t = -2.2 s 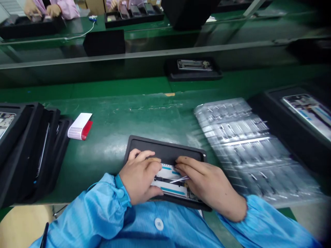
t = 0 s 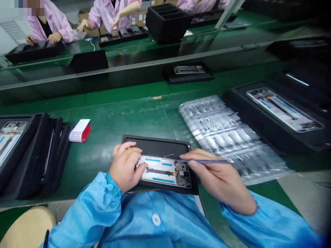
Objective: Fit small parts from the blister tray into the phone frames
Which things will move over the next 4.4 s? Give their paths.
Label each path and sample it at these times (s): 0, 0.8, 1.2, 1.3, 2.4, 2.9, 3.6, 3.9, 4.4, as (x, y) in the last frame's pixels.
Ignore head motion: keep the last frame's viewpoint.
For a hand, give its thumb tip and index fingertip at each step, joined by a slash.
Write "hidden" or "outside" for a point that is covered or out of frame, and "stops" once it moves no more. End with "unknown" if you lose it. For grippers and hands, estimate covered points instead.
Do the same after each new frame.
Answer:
purple tweezers: (204, 161) (194, 165) (209, 201) (173, 200) (168, 181) (151, 137) (119, 144) (140, 155) (169, 181)
white and red sticker sheet: (80, 132) (80, 132) (80, 132) (80, 132) (80, 132) (83, 128) (109, 171) (125, 177) (129, 190)
left hand: (144, 163)/(141, 160) (138, 164)/(140, 160) (124, 156)/(127, 152) (122, 159)/(124, 154) (110, 161)/(111, 155) (85, 134)/(77, 127) (98, 167)/(92, 156) (123, 167)/(119, 155) (126, 175)/(126, 170)
right hand: (192, 159)/(182, 158) (177, 162)/(174, 162) (191, 183)/(181, 176) (178, 195)/(169, 183) (170, 175)/(163, 172) (140, 146)/(140, 142) (111, 163)/(107, 150) (129, 167)/(128, 154) (140, 181)/(134, 179)

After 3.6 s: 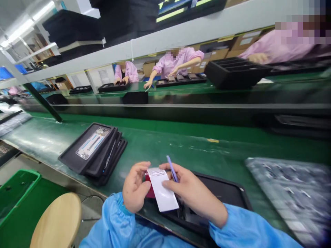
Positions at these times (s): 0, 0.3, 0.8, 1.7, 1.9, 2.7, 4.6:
purple tweezers: (172, 169) (193, 189) (235, 224) (224, 218) (220, 210) (208, 203) (175, 122)
white and red sticker sheet: (160, 188) (172, 203) (175, 217) (175, 219) (174, 218) (141, 174) (141, 155)
black tray with phone frame: (209, 203) (209, 203) (209, 203) (209, 203) (209, 203) (209, 203) (172, 122)
left hand: (151, 180)/(148, 169) (170, 193)/(168, 179) (175, 201)/(174, 198) (176, 204)/(177, 202) (176, 203)/(176, 199) (138, 162)/(134, 158) (98, 176)/(90, 167)
right hand: (163, 182)/(159, 170) (181, 195)/(177, 183) (198, 208)/(191, 204) (192, 207)/(191, 209) (192, 202)/(190, 207) (190, 201)/(190, 209) (181, 116)/(183, 120)

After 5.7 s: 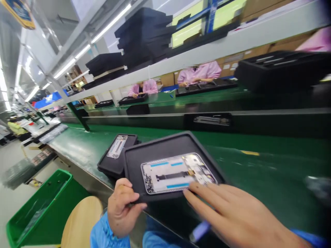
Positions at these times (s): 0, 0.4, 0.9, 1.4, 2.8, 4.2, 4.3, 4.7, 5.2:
purple tweezers: (201, 231) outside outside hidden (227, 222) (223, 225) (232, 227) (241, 233) (246, 242)
white and red sticker sheet: (162, 164) (162, 164) (163, 163) (166, 176) (181, 214) (182, 217) (176, 206) (158, 170) (157, 169)
black tray with phone frame: (171, 169) (239, 222) (242, 219) (238, 216) stops
left hand: (143, 201)/(137, 194) (170, 186)/(168, 177) (164, 165)/(155, 153) (164, 168)/(161, 162) (185, 199)/(183, 196) (183, 198)/(181, 195) (173, 187)/(171, 184) (156, 162)/(151, 157) (153, 162)/(148, 157)
right hand: (220, 213)/(196, 201) outside outside unknown

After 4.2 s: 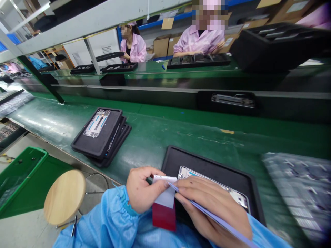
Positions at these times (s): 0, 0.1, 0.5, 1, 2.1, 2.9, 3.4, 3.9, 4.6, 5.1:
purple tweezers: (215, 218) (223, 219) (214, 205) (214, 209) (211, 193) outside outside outside (237, 214) (234, 236)
white and red sticker sheet: (164, 200) (158, 187) (141, 149) (139, 147) (138, 148) (141, 147) stops
small flex part: hidden hidden hidden hidden hidden hidden hidden (254, 216) (219, 204) (229, 212)
left hand: (166, 179)/(164, 176) (156, 167)/(154, 163) (139, 140)/(134, 135) (136, 140)/(132, 135) (136, 140)/(131, 135) (178, 176)/(180, 166) (174, 177)/(173, 171) (245, 223)/(241, 209) (218, 207)/(219, 209) (222, 211)/(231, 214)
right hand: (183, 192)/(179, 192) (189, 191)/(187, 191) (194, 187)/(190, 184) (193, 191)/(187, 188) (192, 182)/(188, 183) outside outside unknown

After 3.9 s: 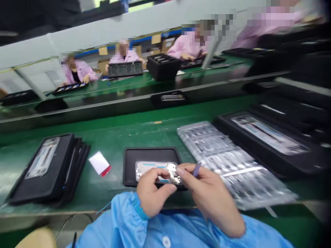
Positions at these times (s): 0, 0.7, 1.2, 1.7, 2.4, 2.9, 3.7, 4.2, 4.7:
purple tweezers: (217, 172) (164, 181) (168, 198) (165, 190) (164, 178) (163, 178) (164, 176) (180, 169) (177, 170)
small flex part: (173, 176) (157, 180) (163, 182) (163, 176) (156, 169) (155, 168) hidden hidden hidden
left hand: (171, 185)/(168, 176) (157, 183)/(159, 184) (160, 184)/(166, 183) (159, 180)/(165, 177) (155, 186)/(152, 170) (155, 186)/(152, 170) stops

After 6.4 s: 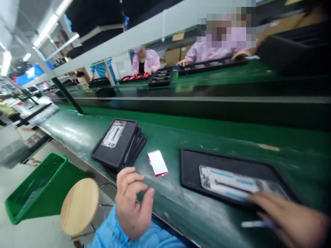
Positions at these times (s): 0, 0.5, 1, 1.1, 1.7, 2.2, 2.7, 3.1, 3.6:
purple tweezers: hidden (208, 126) outside outside outside outside outside outside outside
white and red sticker sheet: (158, 163) (158, 163) (158, 163) (158, 163) (156, 164) (204, 229) (215, 239) (214, 239) (213, 241)
black tray with phone frame: hidden (234, 114) (294, 117) stops
black tray with phone frame: (114, 140) (113, 142) (255, 218) (270, 236) (261, 219) (277, 229) stops
left hand: (146, 187)/(146, 186) (123, 158)/(122, 153) (195, 228)/(203, 228) (210, 237)/(215, 237) (159, 158)/(152, 149) (215, 223)/(211, 207) (230, 235)/(227, 229) (221, 230)/(227, 231) (219, 229)/(227, 233)

